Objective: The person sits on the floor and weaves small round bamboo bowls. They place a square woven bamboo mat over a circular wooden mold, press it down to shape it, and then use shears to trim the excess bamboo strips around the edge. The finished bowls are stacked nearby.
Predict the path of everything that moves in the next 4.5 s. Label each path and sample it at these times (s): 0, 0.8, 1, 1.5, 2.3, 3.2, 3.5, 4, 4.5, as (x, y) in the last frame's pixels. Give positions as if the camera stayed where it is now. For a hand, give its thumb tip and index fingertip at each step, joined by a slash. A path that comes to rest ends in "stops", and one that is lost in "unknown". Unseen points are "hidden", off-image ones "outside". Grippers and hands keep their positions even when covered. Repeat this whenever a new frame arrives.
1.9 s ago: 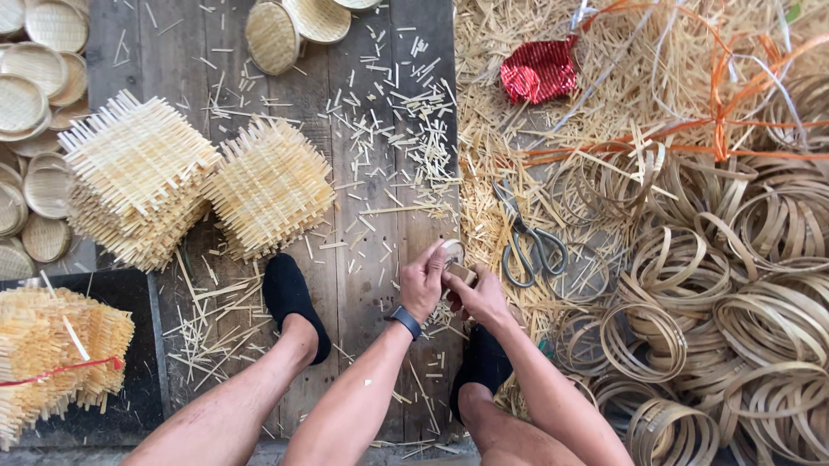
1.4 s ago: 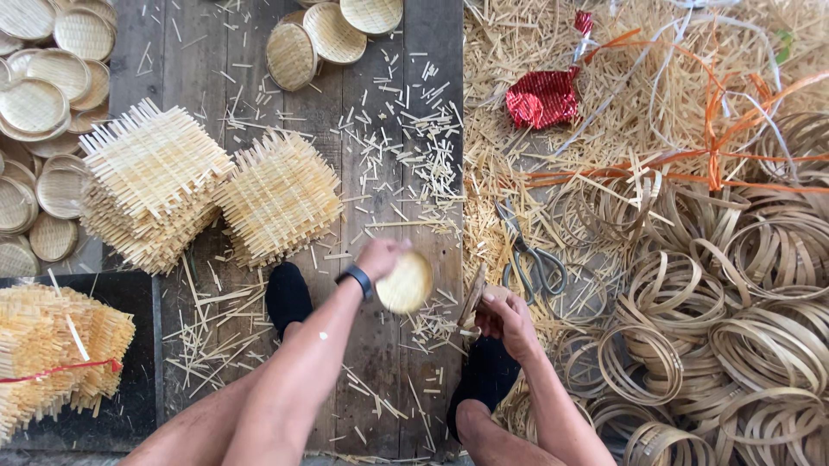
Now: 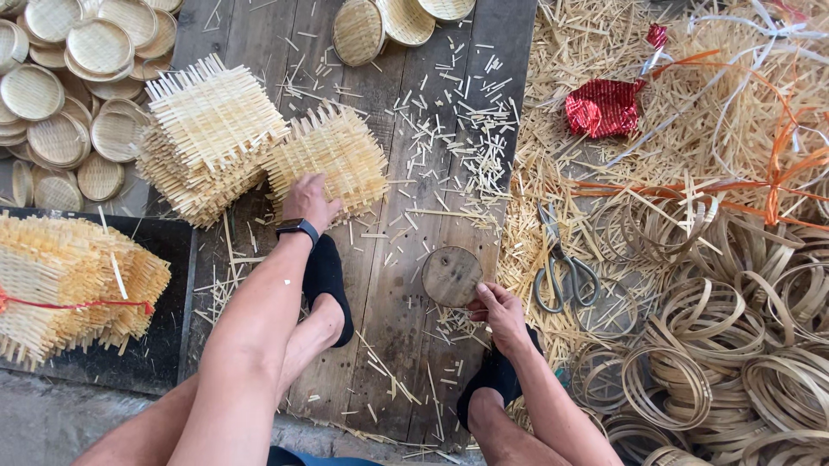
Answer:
left hand: (339, 199)/(326, 179) (443, 284)/(429, 255) (431, 272)/(426, 262) (431, 272)/(425, 261) (431, 274)/(431, 262) (428, 265)/(421, 251) (421, 252)/(409, 240) (444, 241)/(435, 223) (482, 268)/(481, 256)
right hand: (482, 286)/(474, 286) (488, 286)/(494, 275) (487, 286)/(492, 274) (488, 283)/(492, 276) (497, 281)/(503, 273) (573, 277)/(580, 272) (607, 323)/(620, 318) (607, 331)/(623, 324) (669, 343)/(665, 338)

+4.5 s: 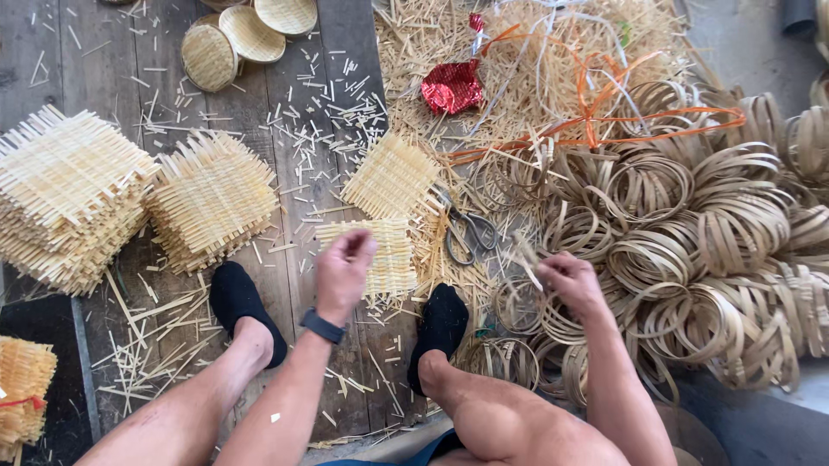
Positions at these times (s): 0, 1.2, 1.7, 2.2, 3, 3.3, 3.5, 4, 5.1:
square woven bamboo mat: (377, 258) (377, 258) (377, 258) (377, 258) (377, 258) (377, 258) (377, 258) (377, 258) (392, 242)
thin bamboo ring: (525, 261) (456, 308) (444, 306) (409, 257) (386, 241) (382, 256) (385, 255) (385, 251) (391, 248)
left hand: (373, 242)/(370, 234) (416, 220)/(428, 273) (376, 211)/(393, 259) (362, 212)/(369, 233) (345, 226)/(341, 226) (352, 247)/(348, 243) (357, 251)/(354, 246) (357, 249)/(351, 244) (362, 243)/(357, 240)
right hand: (540, 266)/(536, 264) (437, 296)/(426, 279) (413, 277)/(403, 257) (454, 214)/(439, 237) (419, 236)/(422, 232) (412, 245)/(417, 244) (412, 247)/(419, 244) (415, 245)/(418, 240) (421, 243)/(423, 235)

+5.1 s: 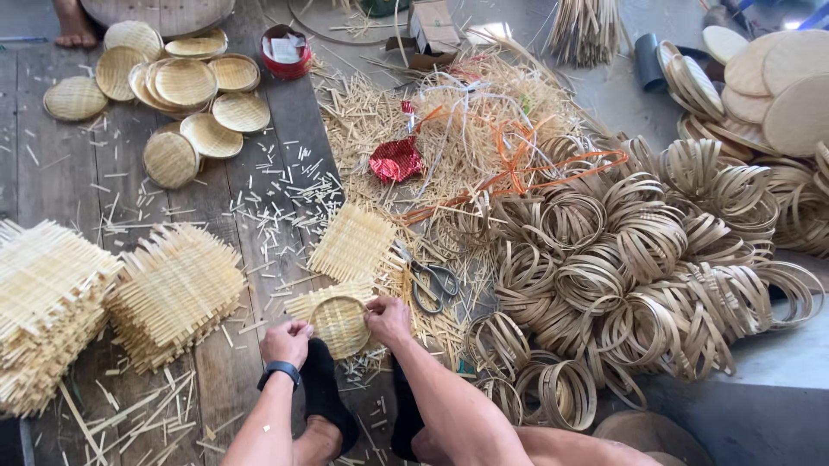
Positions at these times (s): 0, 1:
square woven bamboo mat: (335, 318) (351, 313)
left hand: (310, 328)/(304, 326) (341, 287)/(339, 286)
right hand: (366, 315)/(368, 307) (344, 344)/(344, 357)

